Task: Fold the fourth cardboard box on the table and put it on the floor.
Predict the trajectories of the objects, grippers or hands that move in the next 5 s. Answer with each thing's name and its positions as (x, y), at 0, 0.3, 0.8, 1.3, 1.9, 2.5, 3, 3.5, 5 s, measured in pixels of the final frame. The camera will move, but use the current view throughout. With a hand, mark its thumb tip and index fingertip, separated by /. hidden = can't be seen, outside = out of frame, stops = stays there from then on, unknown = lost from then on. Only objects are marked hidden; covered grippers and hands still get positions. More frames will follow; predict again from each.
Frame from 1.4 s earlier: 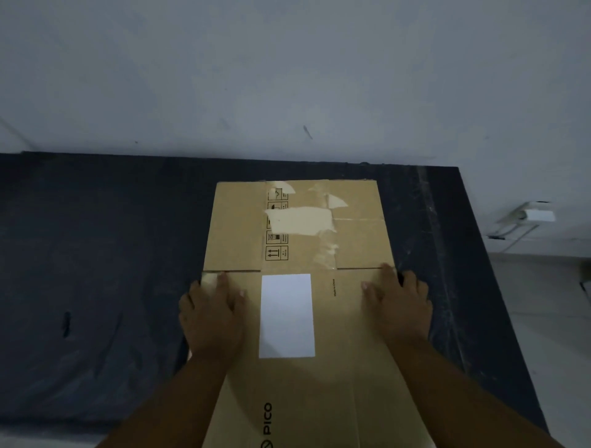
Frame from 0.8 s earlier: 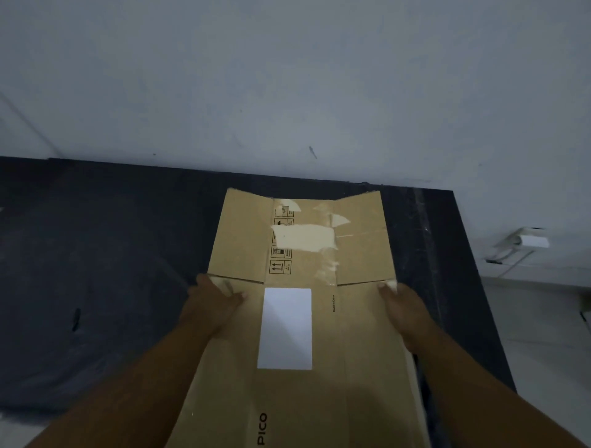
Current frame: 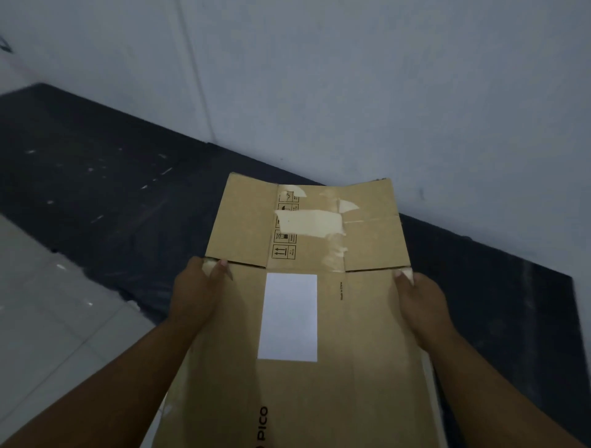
flattened brown PICO cardboard box: (303, 319) (203, 313) (69, 301) (19, 238) outside outside outside outside outside
left hand: (222, 258)/(211, 264) (106, 260)/(102, 272) outside outside outside outside outside outside outside
right hand: (399, 271)/(391, 288) (294, 248)/(292, 267) (153, 223)/(159, 244) (84, 169)/(91, 187) outside outside outside outside outside

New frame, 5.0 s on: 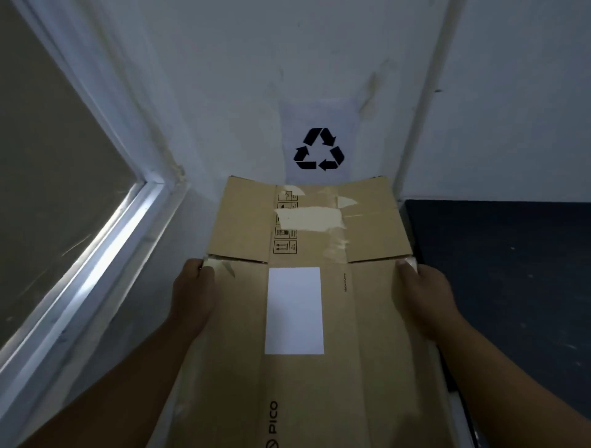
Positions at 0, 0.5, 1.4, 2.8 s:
flattened brown PICO cardboard box: (307, 314) (305, 314) (298, 353) (301, 361)
left hand: (206, 269)/(211, 266) (226, 284)/(232, 276) (257, 333)/(265, 331) (276, 357)/(267, 339)
right hand: (402, 259)/(396, 285) (385, 272)/(380, 288) (342, 331)/(341, 339) (319, 364)/(332, 346)

